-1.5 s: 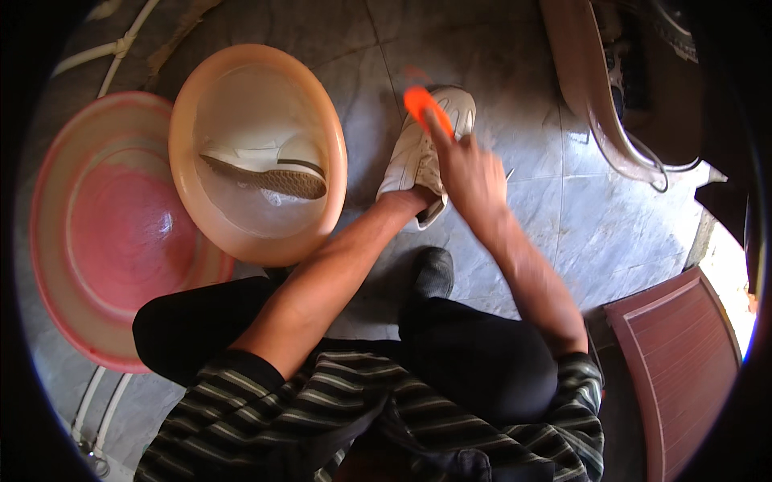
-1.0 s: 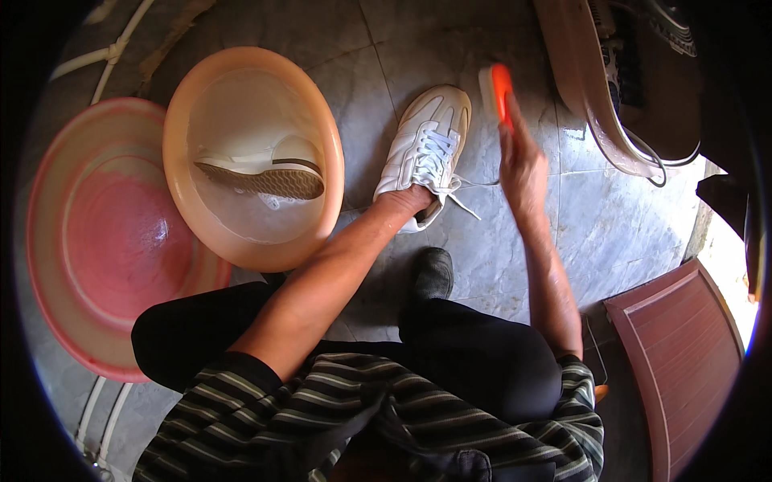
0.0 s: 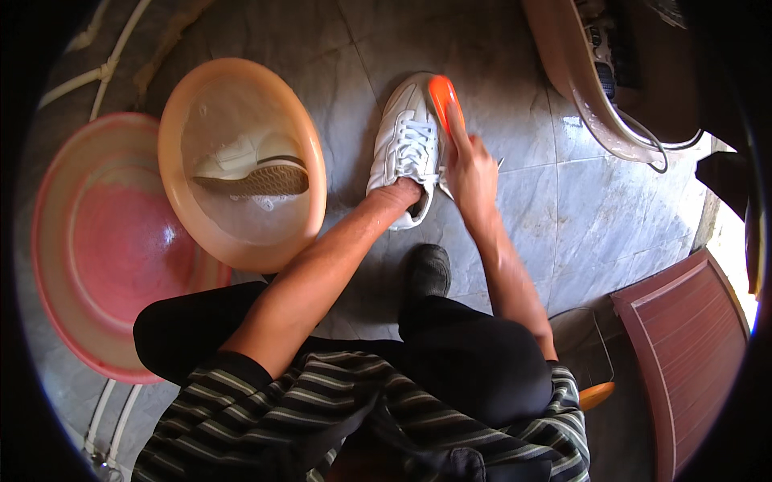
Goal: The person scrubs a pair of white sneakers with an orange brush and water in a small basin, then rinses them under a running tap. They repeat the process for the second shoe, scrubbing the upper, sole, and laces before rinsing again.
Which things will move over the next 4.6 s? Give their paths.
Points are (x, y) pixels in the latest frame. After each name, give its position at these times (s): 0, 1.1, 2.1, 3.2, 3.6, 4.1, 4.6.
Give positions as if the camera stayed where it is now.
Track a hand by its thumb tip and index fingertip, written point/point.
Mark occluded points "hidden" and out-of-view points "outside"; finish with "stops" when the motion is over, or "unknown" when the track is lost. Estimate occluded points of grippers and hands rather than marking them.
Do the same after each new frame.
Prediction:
white sneaker: (408, 147) (411, 145) (414, 141) (418, 142) (423, 149) (419, 161) (419, 161)
white sneaker: (253, 169) (253, 169) (253, 169) (253, 169) (253, 169) (259, 162) (236, 170)
orange scrub brush: (444, 104) (439, 98) (491, 61) (429, 71) (446, 102) (451, 100) (458, 99)
left hand: (430, 146)/(425, 132) (433, 143)/(426, 124) (442, 149)/(429, 111) (443, 130)/(433, 122) (446, 192)/(441, 195) (271, 118)/(268, 122) (223, 110)/(241, 109)
right hand: (449, 140)/(455, 106) (448, 131)/(449, 98) (496, 90)/(502, 67) (449, 102)/(446, 73) (426, 124)/(459, 86) (433, 127)/(465, 86) (437, 126)/(471, 86)

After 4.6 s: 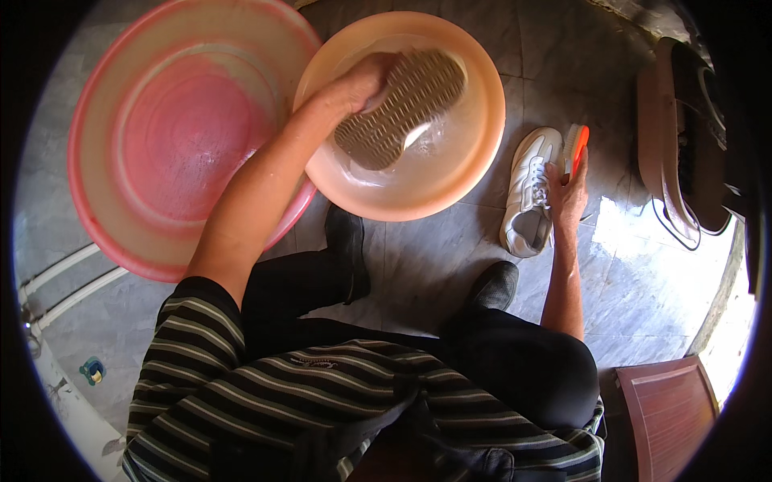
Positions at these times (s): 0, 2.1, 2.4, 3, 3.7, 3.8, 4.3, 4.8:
white sneaker: (399, 108) (475, 144) (467, 143) (420, 76) outside outside (493, 97) (528, 133)
left hand: (406, 57)/(417, 67) (430, 217)/(446, 215) (432, 153)/(425, 77) (407, 56)/(428, 43) (362, 33)/outside (370, 4)/outside (480, 38)/(528, 46) (516, 46)/(517, 21)
right hand: (550, 169)/(584, 150) (486, 191)/(482, 162) (487, 186)/(474, 159) (466, 154)/(453, 126) (449, 191)/(445, 168) (465, 183)/(465, 161) (495, 193)/(519, 132) (501, 195)/(537, 146)

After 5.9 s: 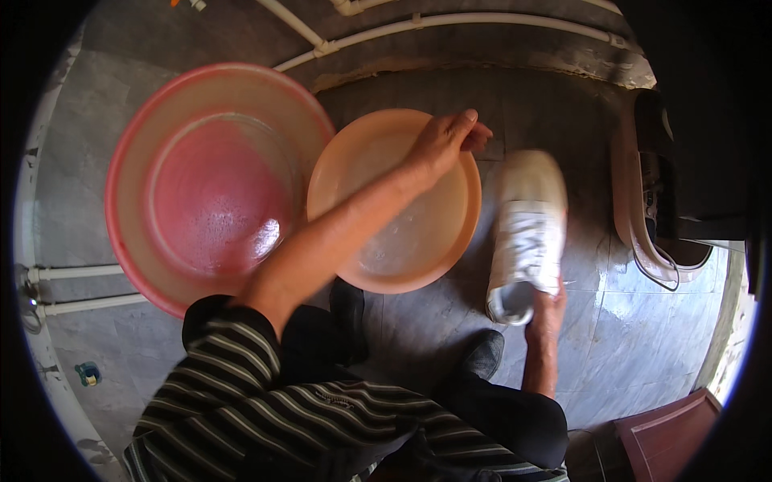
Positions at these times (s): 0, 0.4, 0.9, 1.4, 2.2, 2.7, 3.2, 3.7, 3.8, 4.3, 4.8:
white sneaker: (528, 236) (584, 274) (569, 296) stops
small orange basin: (394, 200) (394, 200) (375, 202) (389, 201) (393, 188) (390, 179) (389, 171) (389, 169) (386, 173) (390, 170) (383, 154)
left hand: (474, 116)/(482, 135) (313, 183)/(307, 178) (322, 204)/(334, 210) (322, 197)/(336, 198) (325, 183)/(336, 186) (323, 174)/(335, 177) (318, 165)/(333, 167) (309, 162)/(325, 158) (306, 176)/(321, 169) (319, 171)/(331, 165) (324, 157)/(326, 156)
right hand: (535, 276)/(542, 258) (584, 306)/(581, 295) (571, 270)/(577, 257) (477, 210)/(489, 214) (485, 169)/(490, 167) (488, 155)/(493, 153) (487, 136)/(492, 138) (490, 112)/(498, 114) (488, 110)/(494, 113) (485, 98)/(490, 103) (481, 77)/(482, 78)

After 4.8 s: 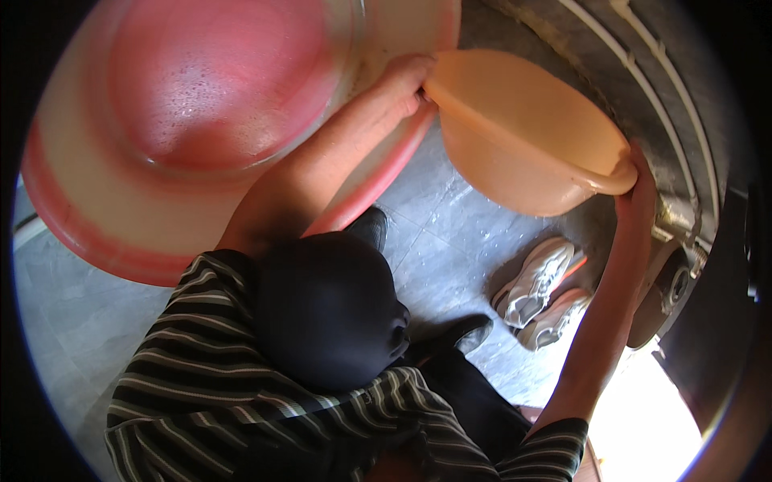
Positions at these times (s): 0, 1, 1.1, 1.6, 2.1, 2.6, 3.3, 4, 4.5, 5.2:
white sneaker: (534, 281) (534, 281) (534, 281) (534, 281) (534, 281) (534, 281) (596, 249) (487, 99) stops
white sneaker: (555, 319) (555, 319) (555, 319) (555, 319) (555, 319) (555, 319) (646, 274) (586, 154) stops
small orange basin: (528, 130) (565, 115) (568, 116) (574, 152) (543, 111) (544, 110) (544, 111) (544, 111) (544, 111) (546, 119)
left hand: (437, 60)/(440, 62) (465, 101)/(466, 107) (477, 118)/(476, 126) (486, 123)/(488, 131) (474, 93)/(475, 93) (548, 83)/(545, 73) unknown
right hand: (634, 148)/(627, 141) (649, 34)/(643, 39) (637, 17)/(634, 27) (677, 144)/(678, 136) (595, 236)/(600, 227) (526, 301)/(544, 317) (609, 300)/(615, 292) (559, 133)/(567, 125) (568, 156)/(563, 147) (512, 170)/(511, 173)

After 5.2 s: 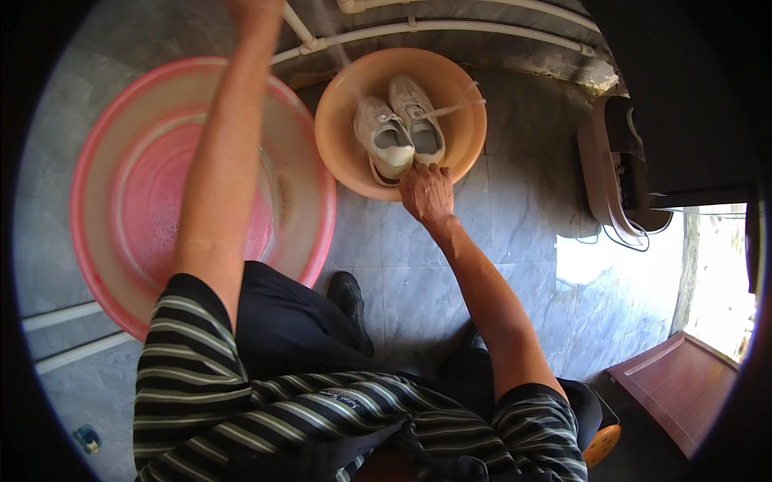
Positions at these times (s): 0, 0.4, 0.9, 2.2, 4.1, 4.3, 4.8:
white sneaker: (385, 139) (385, 139) (390, 161) (394, 210) (382, 188) stops
white sneaker: (417, 118) (417, 118) (417, 118) (444, 224) (441, 190) stops
small orange basin: (401, 124) (402, 136) (401, 148) (408, 193) (389, 162) (395, 162) (398, 163)
left hand: outside (354, 139)/(367, 139) (371, 195)/(381, 179) (375, 241)/(388, 225) (304, 122)/(302, 114) (325, 128)/(323, 122) (336, 141)/(329, 137)
right hand: (401, 179)/(408, 181) (402, 196)/(410, 200) (415, 227)/(410, 220) (452, 197)/(469, 206) (454, 178)/(456, 190) (463, 179)/(469, 193) (464, 184)/(473, 204)

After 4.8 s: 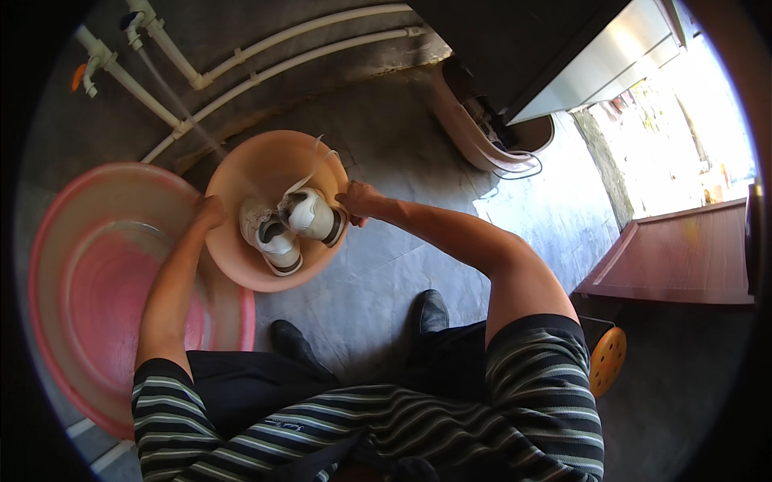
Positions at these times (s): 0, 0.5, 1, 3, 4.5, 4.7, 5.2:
small orange basin: (276, 211) (295, 205) (279, 205) (273, 211) stops
left hand: (222, 215)/(216, 214) (248, 213)/(245, 210) (227, 217)/(229, 213) (216, 222)/(215, 214) stops
right hand: (335, 202)/(352, 215) (356, 194)/(364, 209) (341, 195)/(352, 203) stops

